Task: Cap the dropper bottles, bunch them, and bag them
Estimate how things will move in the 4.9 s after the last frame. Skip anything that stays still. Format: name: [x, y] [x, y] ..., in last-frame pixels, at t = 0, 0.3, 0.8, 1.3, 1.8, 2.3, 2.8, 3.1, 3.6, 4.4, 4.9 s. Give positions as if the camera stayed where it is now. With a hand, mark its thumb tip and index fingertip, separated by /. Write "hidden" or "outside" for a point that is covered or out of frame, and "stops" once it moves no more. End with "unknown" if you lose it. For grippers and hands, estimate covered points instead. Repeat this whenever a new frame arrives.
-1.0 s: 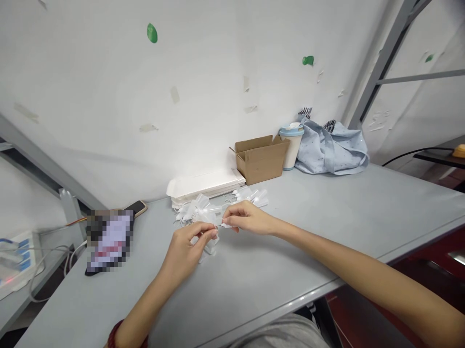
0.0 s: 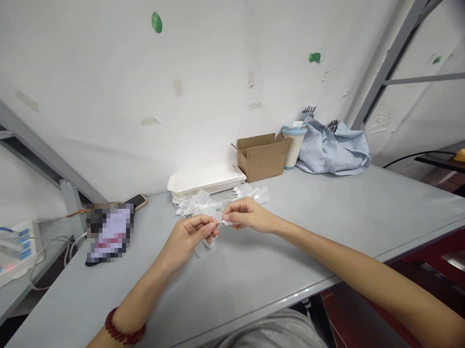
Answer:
small translucent dropper bottle: [227, 222] [227, 221] [228, 223] [229, 228] [228, 218] [229, 229] [228, 229] [227, 223] [196, 209] hidden hidden
small translucent dropper bottle: hidden hidden hidden hidden hidden hidden hidden [241, 199] [241, 199] [238, 201] [223, 201]
left hand: [215, 224]/[218, 229] [215, 223]/[218, 229] [220, 226]/[219, 234] [222, 231]/[223, 239] [222, 226]/[222, 224] [222, 231]/[223, 239] [221, 231]/[222, 240] [220, 228]/[221, 236] [189, 205]/[190, 209] [189, 207]/[188, 202] [202, 211]/[203, 204]
right hand: [225, 219]/[227, 225] [223, 220]/[226, 227] [227, 225]/[225, 229] [224, 232]/[225, 235] [228, 218]/[229, 225] [228, 223]/[233, 234] [226, 226]/[235, 236] [226, 209]/[231, 224] [245, 199]/[238, 196] [246, 202]/[239, 200] [232, 203]/[224, 198]

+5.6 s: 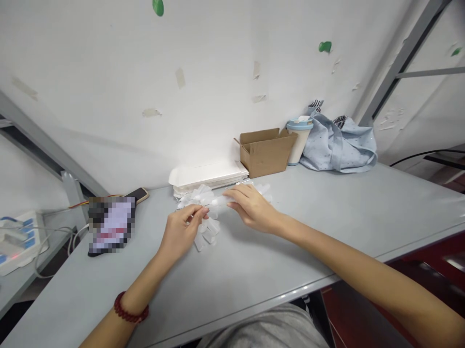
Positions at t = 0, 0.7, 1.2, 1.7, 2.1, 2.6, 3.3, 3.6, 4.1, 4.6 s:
small translucent dropper bottle: [220, 201] [220, 201] [220, 202] [221, 203] [220, 208] [220, 211] [221, 207] [221, 210] [220, 208] [220, 205]
right hand: [231, 203]/[223, 198] [231, 202]/[223, 198] [230, 202]/[223, 200] [231, 202]/[223, 201] [230, 208]/[222, 208] [231, 210]/[222, 210] [233, 205]/[223, 205] [234, 209]/[223, 210] [232, 206]/[222, 207] [231, 203]/[224, 203]

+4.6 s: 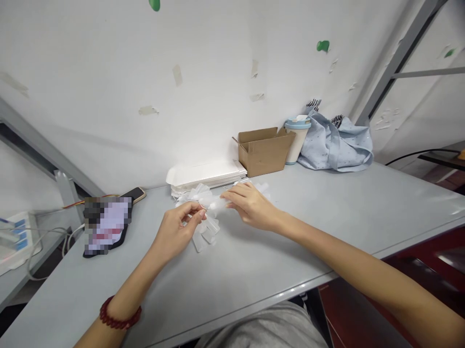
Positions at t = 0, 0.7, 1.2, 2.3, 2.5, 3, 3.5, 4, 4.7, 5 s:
small translucent dropper bottle: [218, 204] [212, 202] [206, 210] hidden hidden hidden hidden hidden hidden hidden
small translucent dropper bottle: hidden hidden [245, 191] [236, 189] [231, 194] [228, 201] [228, 206] [227, 208] [226, 213] [224, 215]
left hand: [207, 211]/[207, 217] [201, 207]/[200, 212] [192, 204]/[192, 211] [195, 203]/[194, 196] [203, 209]/[203, 202] [212, 215]/[214, 221] [212, 214]/[216, 220] [213, 215]/[216, 223] [213, 218]/[215, 228] [215, 220]/[217, 229]
right hand: [229, 203]/[222, 202] [231, 195]/[229, 194] [244, 187]/[239, 188] [239, 189]/[233, 188] [233, 195]/[226, 195] [232, 202]/[224, 204] [228, 207]/[227, 211] [228, 209]/[226, 211] [226, 212]/[225, 215] [226, 215]/[225, 220]

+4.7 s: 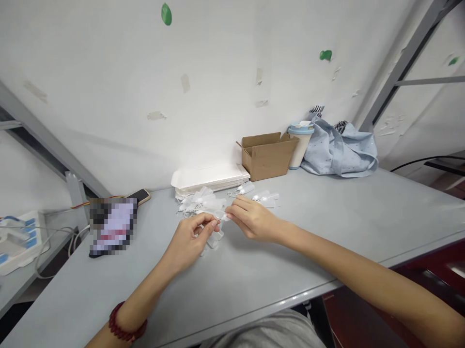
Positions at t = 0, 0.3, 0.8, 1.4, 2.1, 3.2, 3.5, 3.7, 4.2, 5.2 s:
small translucent dropper bottle: [230, 217] [228, 219] [227, 220] [227, 219] [204, 201] hidden hidden hidden hidden hidden
small translucent dropper bottle: hidden hidden hidden hidden hidden [256, 197] [255, 197] [255, 194] [245, 200] [241, 210]
small translucent dropper bottle: hidden [267, 203] [267, 203] [267, 203] hidden [262, 212] [261, 210] [261, 207] [261, 207] hidden
left hand: [218, 221]/[218, 231] [219, 223]/[220, 233] [219, 224]/[222, 233] [219, 223]/[222, 231] [195, 203]/[196, 207] [212, 218]/[214, 208] [213, 219]/[217, 213] [214, 220]/[218, 218] [221, 223]/[223, 215] [223, 222]/[226, 225]
right hand: [230, 215]/[229, 219] [230, 218]/[228, 224] [229, 219]/[228, 225] [229, 219]/[228, 223] [244, 191]/[237, 188] [263, 203]/[254, 195] [257, 201]/[252, 198] [259, 192]/[252, 191] [250, 194]/[244, 198] [247, 202]/[242, 210]

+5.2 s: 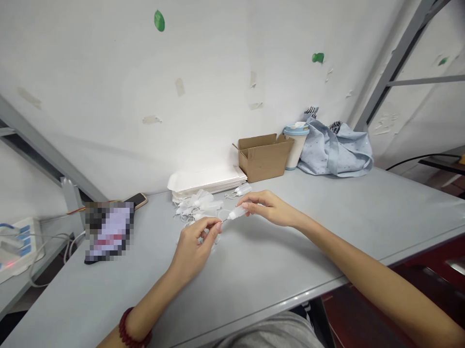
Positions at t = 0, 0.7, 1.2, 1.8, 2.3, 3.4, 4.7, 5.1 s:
small translucent dropper bottle: [237, 213] [238, 216] [238, 214] [238, 213] [239, 214] [232, 222] [204, 212] [209, 215]
left hand: [219, 225]/[223, 228] [221, 226]/[224, 231] [221, 226]/[224, 231] [222, 227]/[224, 231] [222, 227]/[224, 232] [220, 231]/[223, 237] [194, 209]/[192, 220] [199, 213]/[199, 211]
right hand: [243, 204]/[238, 212] [241, 208]/[240, 217] [243, 204]/[239, 214] [243, 205]/[239, 215] [242, 205]/[241, 215] [238, 214]/[235, 222] [256, 213]/[253, 206] [252, 218]/[249, 204]

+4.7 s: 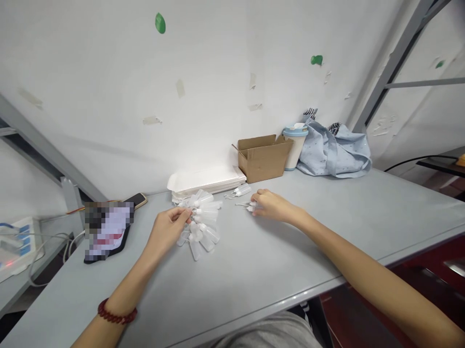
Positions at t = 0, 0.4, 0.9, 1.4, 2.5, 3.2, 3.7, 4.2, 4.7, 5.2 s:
small translucent dropper bottle: [255, 209] [255, 209] [250, 207] [241, 209] [238, 217] [235, 223] [234, 225] [236, 218] [234, 224] [232, 222]
left hand: [193, 209]/[192, 220] [199, 213]/[199, 211] [208, 219]/[210, 219] [215, 225]/[218, 217] [218, 229]/[225, 230] [220, 234]/[227, 237] [220, 235]/[226, 241] [223, 231]/[226, 228] [219, 232]/[225, 237] [216, 228]/[220, 232]
right hand: [255, 213]/[252, 206] [252, 218]/[248, 205] [249, 202]/[244, 201] [240, 208]/[235, 207] [236, 216]/[232, 217] [233, 222]/[230, 223] [231, 224]/[229, 224] [234, 218]/[231, 218] [231, 223]/[230, 224] [230, 227]/[226, 223]

